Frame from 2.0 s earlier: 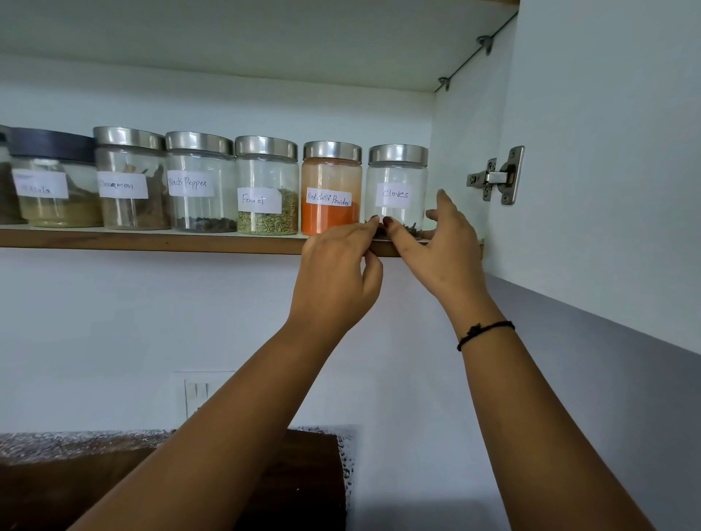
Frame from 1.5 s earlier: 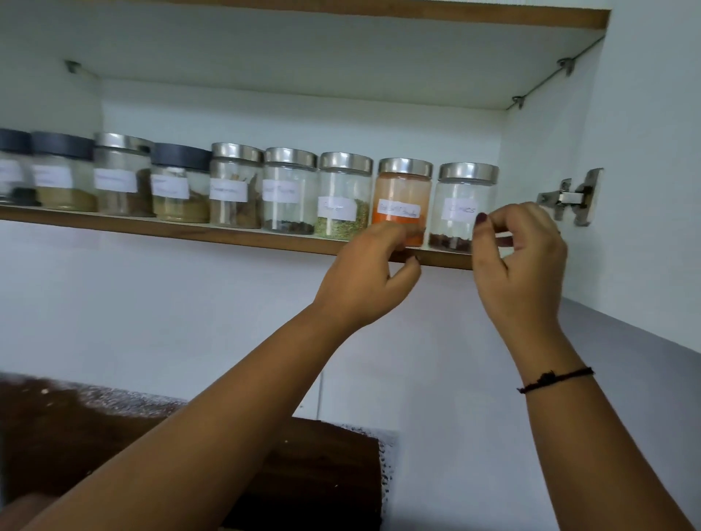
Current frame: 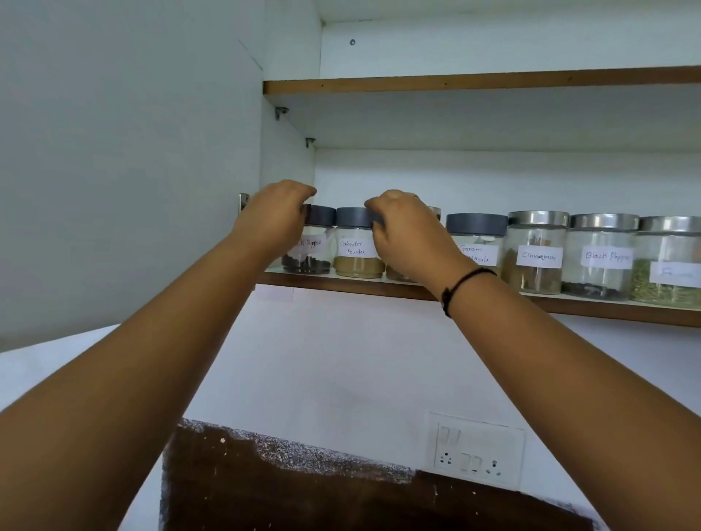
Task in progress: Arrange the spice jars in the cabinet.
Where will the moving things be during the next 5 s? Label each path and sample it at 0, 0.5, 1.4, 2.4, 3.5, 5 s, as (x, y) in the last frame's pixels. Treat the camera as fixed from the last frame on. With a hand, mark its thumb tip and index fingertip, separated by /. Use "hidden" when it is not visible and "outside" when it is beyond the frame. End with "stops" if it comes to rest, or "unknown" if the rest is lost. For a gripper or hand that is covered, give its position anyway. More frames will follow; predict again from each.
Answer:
black pepper jar with grey lid: (310, 241) (311, 241) (318, 241) (330, 240) (332, 239) (323, 227)
coriander powder jar with grey lid: (358, 243) (359, 244) (361, 244) (366, 243) (367, 243) (381, 255)
cinnamon jar with steel lid: (402, 274) (402, 274) (402, 274) (402, 274) (402, 274) (430, 249)
left hand: (301, 204)/(308, 194) (314, 208)/(313, 207) (322, 213)/(320, 211) (333, 216)/(332, 216) (323, 215)/(335, 211) (444, 216)/(450, 211)
right hand: (382, 218)/(374, 217) (360, 213)/(358, 214) (370, 207)/(361, 213) (377, 213)/(367, 216) (380, 216)/(372, 217) (465, 206)/(474, 214)

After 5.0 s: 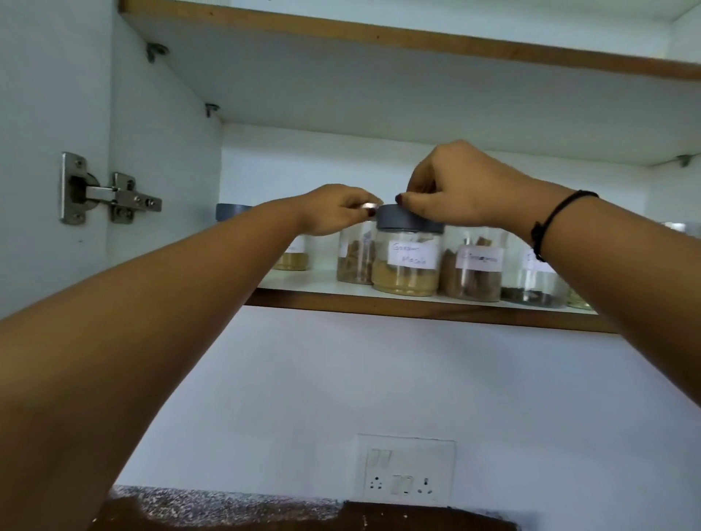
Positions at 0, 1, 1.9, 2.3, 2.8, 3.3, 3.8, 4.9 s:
cinnamon jar with steel lid: (357, 247) (347, 245) (340, 244) (338, 244) (336, 244) (337, 244) (345, 229) (345, 229)
garam masala jar with grey lid: (407, 251) (399, 252) (383, 249) (381, 249) (378, 248) (378, 248) (386, 259) (386, 259)
cinnamon stick jar with steel lid: (474, 262) (474, 262) (474, 262) (474, 262) (474, 262) (474, 262) (474, 262) (507, 253)
black pepper jar with steel lid: (533, 276) (533, 276) (533, 276) (533, 276) (533, 276) (533, 276) (533, 276) (552, 260)
left hand: (374, 209)/(381, 204) (354, 211)/(353, 202) (354, 216)/(348, 208) (353, 217)/(343, 213) (342, 216)/(336, 217) (339, 215)/(335, 215) (352, 209)/(350, 192) (450, 220)/(470, 213)
right hand: (398, 194)/(408, 206) (398, 217)/(409, 218) (402, 222)/(401, 227) (402, 227)/(394, 229) (398, 225)/(389, 230) (399, 228)/(390, 231) (404, 206)/(393, 200) (545, 213)/(532, 211)

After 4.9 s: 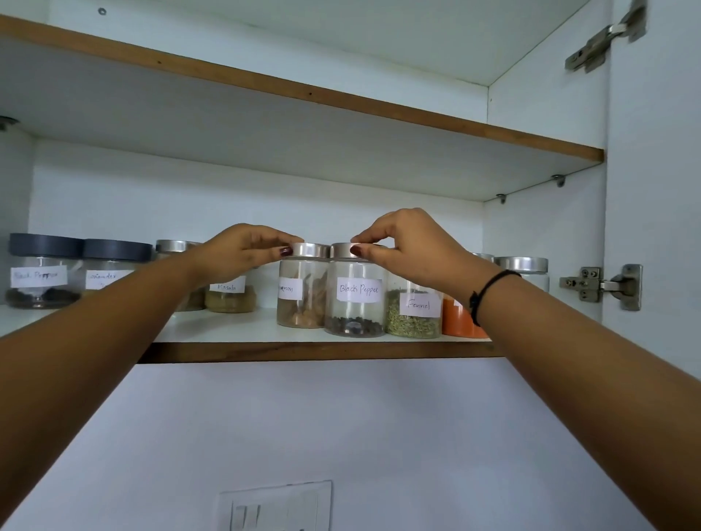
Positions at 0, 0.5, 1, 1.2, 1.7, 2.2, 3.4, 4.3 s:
cinnamon stick jar with steel lid: (302, 286) (299, 286) (295, 284) (295, 284) (290, 283) stops
black pepper jar with steel lid: (356, 290) (355, 290) (347, 288) (345, 287) (338, 286) (333, 286) stops
left hand: (284, 250)/(303, 243) (290, 251)/(296, 239) (299, 251)/(294, 241) (301, 252)/(294, 245) (288, 252)/(287, 244) (286, 253)/(284, 244) (272, 250)/(280, 239) (270, 250)/(274, 241)
right hand: (354, 244)/(350, 241) (352, 246)/(352, 245) (342, 247)/(348, 248) (342, 246)/(352, 249) (343, 247)/(345, 248) (347, 248)/(350, 256) (342, 262)/(337, 262) (357, 257)/(336, 250)

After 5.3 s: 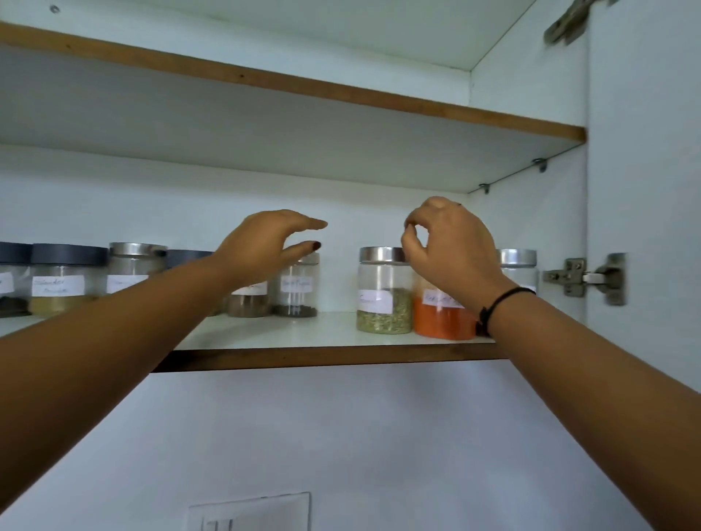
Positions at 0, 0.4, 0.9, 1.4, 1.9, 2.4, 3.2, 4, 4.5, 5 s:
fennel jar with steel lid: (384, 291) (384, 291) (387, 291) (382, 292) (379, 292) (376, 291) (374, 291) (367, 291) stops
red chilli powder jar: (444, 307) (444, 307) (448, 295) (444, 294) (435, 294) (427, 292) (422, 292) (413, 291) (408, 291) (404, 290)
left hand: (315, 241)/(324, 219) (365, 247)/(377, 241) (368, 248)/(376, 244) (376, 246)/(370, 244) (374, 247)/(372, 246) (371, 253)/(370, 244) (369, 257)/(365, 247) (360, 258)/(359, 248) stops
right hand: (412, 225)/(408, 228) (438, 234)/(443, 262) (438, 238)/(445, 263) (439, 243)/(433, 256) (429, 247)/(424, 245) (431, 245)/(430, 254) (430, 247)/(428, 256) (420, 250)/(423, 265) (414, 249)/(418, 260) (409, 251)/(412, 257)

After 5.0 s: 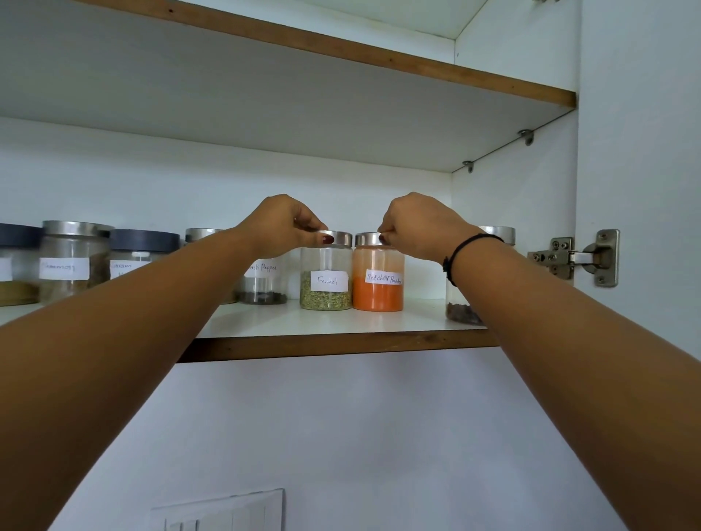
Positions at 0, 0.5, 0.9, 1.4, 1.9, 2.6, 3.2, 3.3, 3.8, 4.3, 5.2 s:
fennel jar with steel lid: (326, 272) (325, 270) (321, 272) (318, 272) (317, 273) (326, 251) stops
red chilli powder jar: (378, 273) (373, 273) (368, 273) (363, 272) (359, 272) (363, 285) stops
clove jar with steel lid: (481, 274) (481, 274) (481, 274) (481, 274) (481, 274) (481, 274) (481, 274) (510, 274) (474, 276) (453, 276) (428, 276)
left hand: (327, 239)/(326, 230) (324, 240)/(322, 231) (323, 240)/(320, 234) (319, 238)/(316, 231) (322, 247)/(316, 223) (332, 236)/(318, 191) (467, 234)/(459, 216) (475, 236)/(470, 225) (434, 240)/(435, 229) (412, 244)/(419, 230) (405, 243)/(408, 232)
right hand: (385, 230)/(389, 237) (381, 231)/(386, 241) (389, 236)/(380, 243) (386, 244)/(379, 250) (380, 261)/(360, 210) (370, 256)/(361, 209) (480, 210)/(471, 213) (487, 211)/(484, 218) (471, 223)/(456, 229) (461, 226)/(443, 231) (438, 239)/(423, 239)

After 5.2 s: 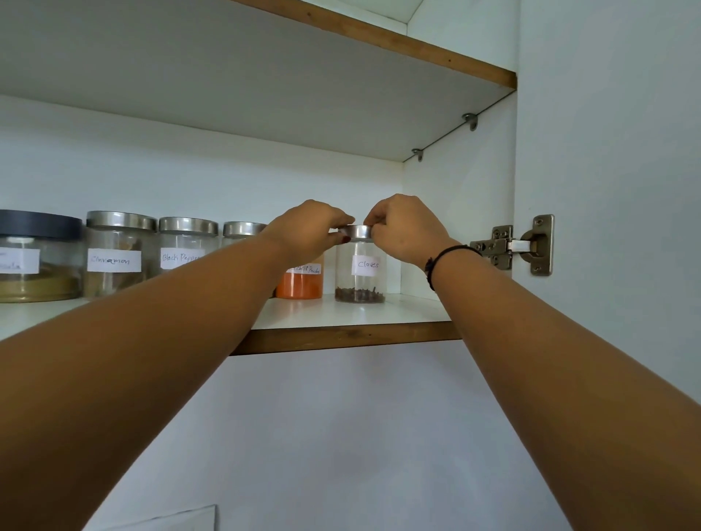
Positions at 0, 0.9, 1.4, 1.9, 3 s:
left hand: (345, 232)/(350, 220) (321, 233)/(343, 221) (315, 247)/(343, 222) (312, 247)/(343, 222) (309, 235)/(335, 212)
right hand: (380, 227)/(365, 228) (402, 249)/(377, 227) (390, 263)/(367, 242) (389, 270)/(369, 240) (363, 253)/(359, 235)

